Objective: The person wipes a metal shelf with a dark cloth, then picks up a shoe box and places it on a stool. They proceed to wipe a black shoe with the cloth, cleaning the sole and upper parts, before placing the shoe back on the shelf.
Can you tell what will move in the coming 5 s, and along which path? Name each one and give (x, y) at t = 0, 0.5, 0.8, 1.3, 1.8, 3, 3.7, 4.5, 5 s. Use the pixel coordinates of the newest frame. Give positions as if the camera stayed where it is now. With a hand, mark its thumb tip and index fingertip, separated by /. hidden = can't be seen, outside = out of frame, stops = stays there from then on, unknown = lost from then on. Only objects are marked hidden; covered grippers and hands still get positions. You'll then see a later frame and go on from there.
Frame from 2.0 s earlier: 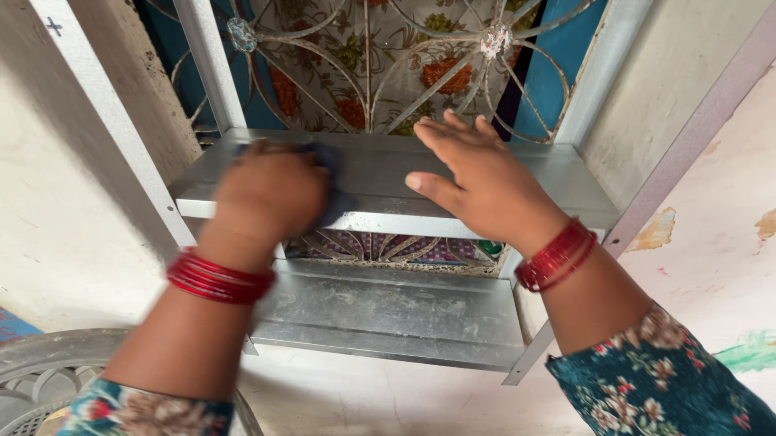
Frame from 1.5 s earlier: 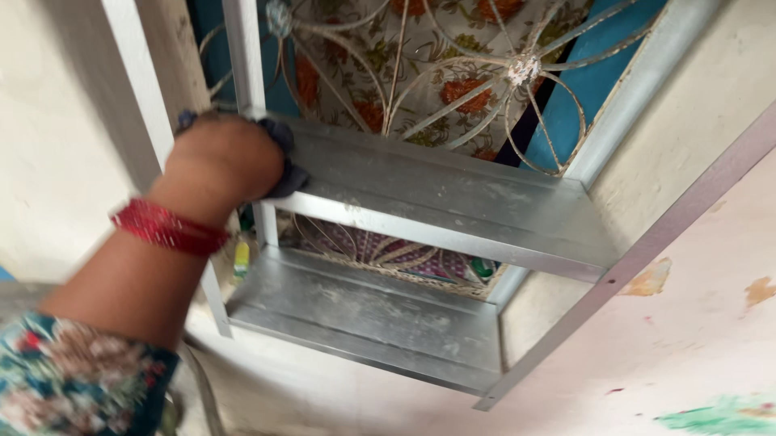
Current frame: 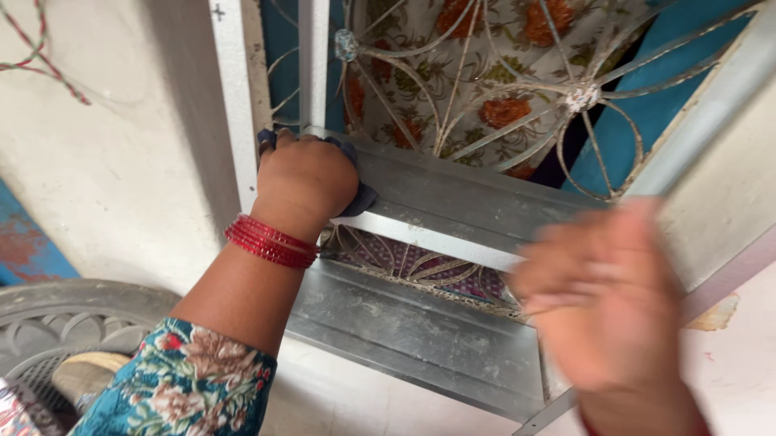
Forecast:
dark blue cloth: (346, 176) (390, 186) (348, 172) (445, 203) (344, 161) (286, 253) outside outside outside
white floral shoe box: (15, 414) (15, 414) (15, 414) (15, 414) (15, 414) (15, 414) (15, 414) (15, 414) outside
left hand: (351, 165)/(329, 163) (391, 191)/(378, 188) (345, 153)/(337, 140) (452, 197)/(456, 177) (352, 160)/(329, 156) (263, 204)/(286, 216) outside outside outside
right hand: (636, 200)/(594, 264) (555, 209)/(437, 211) (459, 208)/(470, 170) (462, 194)/(484, 152) (468, 195)/(486, 157) (336, 263)/(342, 181) outside/(127, 381) outside outside

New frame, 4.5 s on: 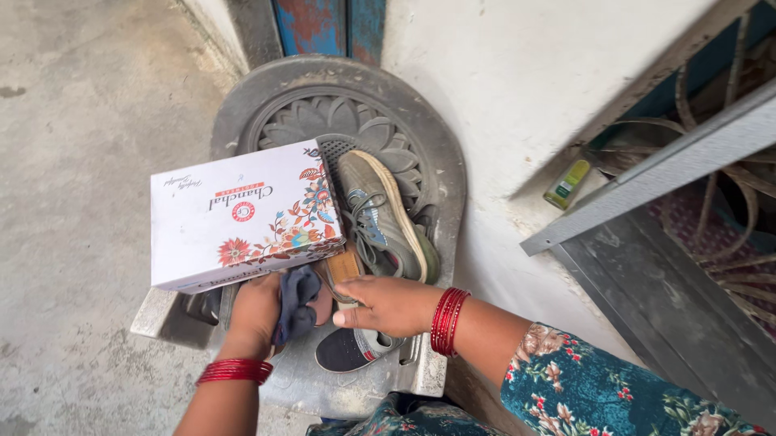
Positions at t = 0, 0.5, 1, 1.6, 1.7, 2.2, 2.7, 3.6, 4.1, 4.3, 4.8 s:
dark blue cloth: (296, 303) (249, 273) (228, 278) (314, 270) (312, 281) (319, 296) (237, 265) (317, 119) (363, 138) (376, 150) (401, 179)
white floral shoe box: (246, 216) (243, 210) (248, 185) (472, 225) (482, 240) (503, 286) (302, 151) (413, 135) (438, 151) (445, 162) (459, 180)
left hand: (278, 272)/(287, 279) (212, 246)/(219, 245) (210, 243)/(226, 240) (306, 225)/(324, 221) (310, 228)/(327, 223) (312, 246)/(330, 242) (202, 237)/(225, 229) (345, 93)/(376, 33) (390, 114)/(409, 40) (403, 131)/(412, 79) (425, 161)/(438, 100)
right hand: (341, 321)/(339, 287) (340, 258)/(341, 253) (377, 234)/(403, 187) (604, 330)/(653, 230) (644, 366)/(684, 252) (662, 423)/(689, 301) (571, 343)/(564, 279) (467, 248)/(503, 209) (475, 183)/(552, 116) (489, 196)/(536, 135) (512, 208)/(545, 135)

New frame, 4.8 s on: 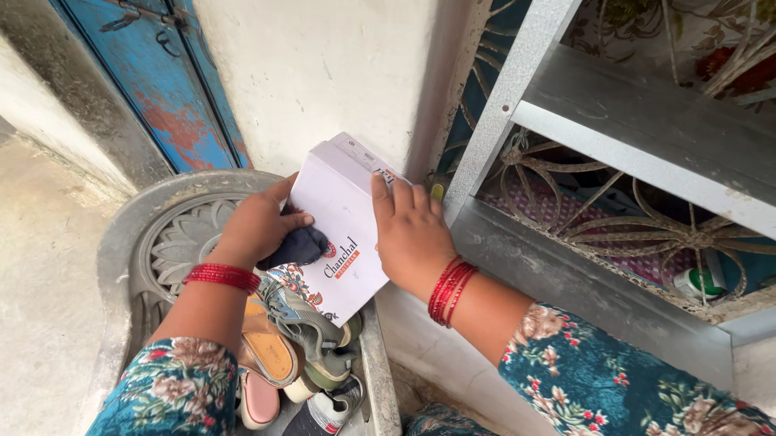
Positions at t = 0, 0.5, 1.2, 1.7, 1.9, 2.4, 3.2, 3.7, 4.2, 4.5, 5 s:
dark blue cloth: (295, 246) (265, 258) (189, 384) (190, 418) (185, 416) (177, 374) (246, 321) (524, 373) (698, 377) (671, 322) (562, 265)
white floral shoe box: (339, 230) (358, 216) (343, 230) stops
black lace-up shoe: hidden hidden (171, 354) (168, 377) (167, 376) (155, 335) (184, 310) (415, 283) (578, 296) (607, 291) (545, 286)
left hand: (309, 224)/(303, 173) (275, 231)/(240, 179) (152, 366)/(161, 375) (170, 398)/(155, 394) (159, 397)/(163, 386) (145, 360)/(149, 344) (202, 321)/(195, 295) (536, 328)/(462, 257) (709, 348)/(688, 296) (671, 283)/(653, 216) (519, 221)/(530, 200)
right hand: (383, 238)/(381, 177) (311, 284)/(281, 212) (283, 361)/(249, 302) (282, 377)/(252, 316) (281, 380)/(255, 315) (282, 375)/(269, 306) (295, 369)/(270, 295) (473, 379)/(491, 293) (595, 349)/(639, 312) (639, 307)/(676, 286) (601, 294)/(617, 289)

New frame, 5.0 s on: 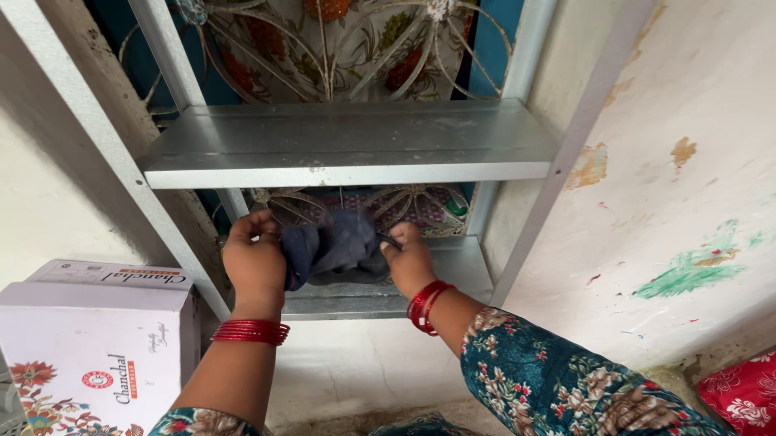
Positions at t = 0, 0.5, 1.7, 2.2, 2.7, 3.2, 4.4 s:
dark blue cloth: (327, 245) (374, 247) (299, 231) (320, 237) (358, 240) (300, 229) (303, 240)
black lace-up shoe: (339, 264) (355, 256) (347, 260) (357, 258) (362, 262) (355, 259) (354, 259)
left hand: (271, 234)/(270, 214) (379, 273)/(374, 250) (309, 239)/(309, 227) (329, 250)/(336, 235) (363, 254)/(369, 239) (317, 236)/(315, 225) (313, 242)/(311, 230)
right hand: (384, 243)/(394, 232) (393, 258)/(402, 235) (377, 317)/(368, 276) stops

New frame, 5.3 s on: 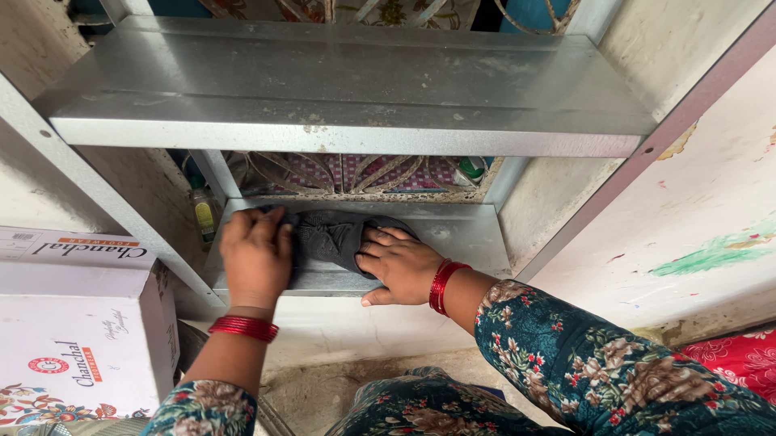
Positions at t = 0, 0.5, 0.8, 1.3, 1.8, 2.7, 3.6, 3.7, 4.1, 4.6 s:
dark blue cloth: (276, 222) (298, 233) (297, 230) (280, 236) (325, 235) (300, 231) (303, 217) (271, 215) (353, 221) (300, 223)
black lace-up shoe: (339, 240) (340, 242) (341, 241) (339, 240) (347, 240) (342, 242) (348, 233) (342, 231) (356, 234) (347, 232)
left hand: (287, 227)/(283, 211) (307, 239)/(304, 220) (306, 234)/(300, 215) (287, 234)/(280, 217) (334, 243)/(331, 224) (305, 225)/(299, 208) (313, 220)/(308, 202) (282, 212)/(274, 196) (372, 240)/(371, 217) (301, 219)/(291, 200)
right hand: (364, 305)/(359, 260) (365, 306)/(360, 260) (363, 305)/(360, 260) (365, 304)/(360, 259) (364, 306)/(361, 260) (360, 294)/(358, 257) (362, 238)/(355, 224) stops

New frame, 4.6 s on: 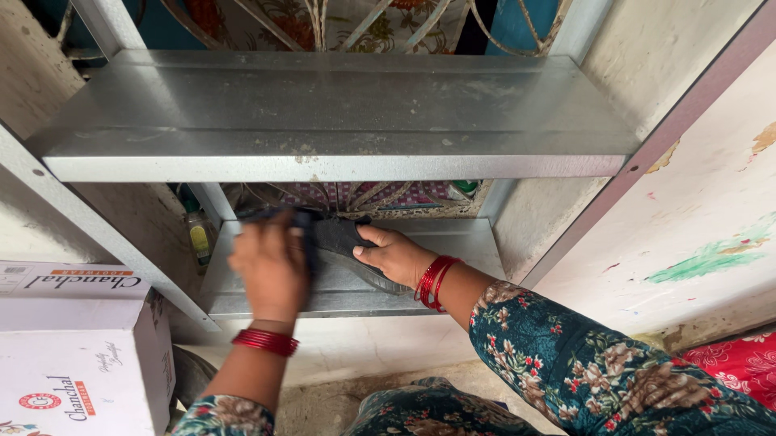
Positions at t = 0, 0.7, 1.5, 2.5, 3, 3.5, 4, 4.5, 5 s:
dark blue cloth: (295, 236) (286, 239) (290, 236) (342, 238) (311, 237) (264, 253) (318, 226) (292, 229) (358, 241)
black lace-up shoe: (342, 245) (333, 248) (332, 250) (349, 255) (334, 255) (315, 259) (344, 265) (338, 266) (339, 262)
left hand: (295, 232)/(286, 213) (282, 218)/(273, 206) (291, 226)/(282, 206) (343, 235)/(339, 213) (313, 229)/(308, 211) (269, 246)/(261, 235) (318, 200)/(312, 187) (308, 238)/(303, 238) (377, 254)/(376, 233)
right hand: (353, 250)/(346, 241) (348, 257)/(341, 247) (348, 258)/(345, 241) (349, 262)/(339, 249) (340, 273)/(335, 252) (338, 299)/(331, 273) (367, 303)/(351, 291) (369, 311)/(355, 299) (367, 309)/(356, 299)

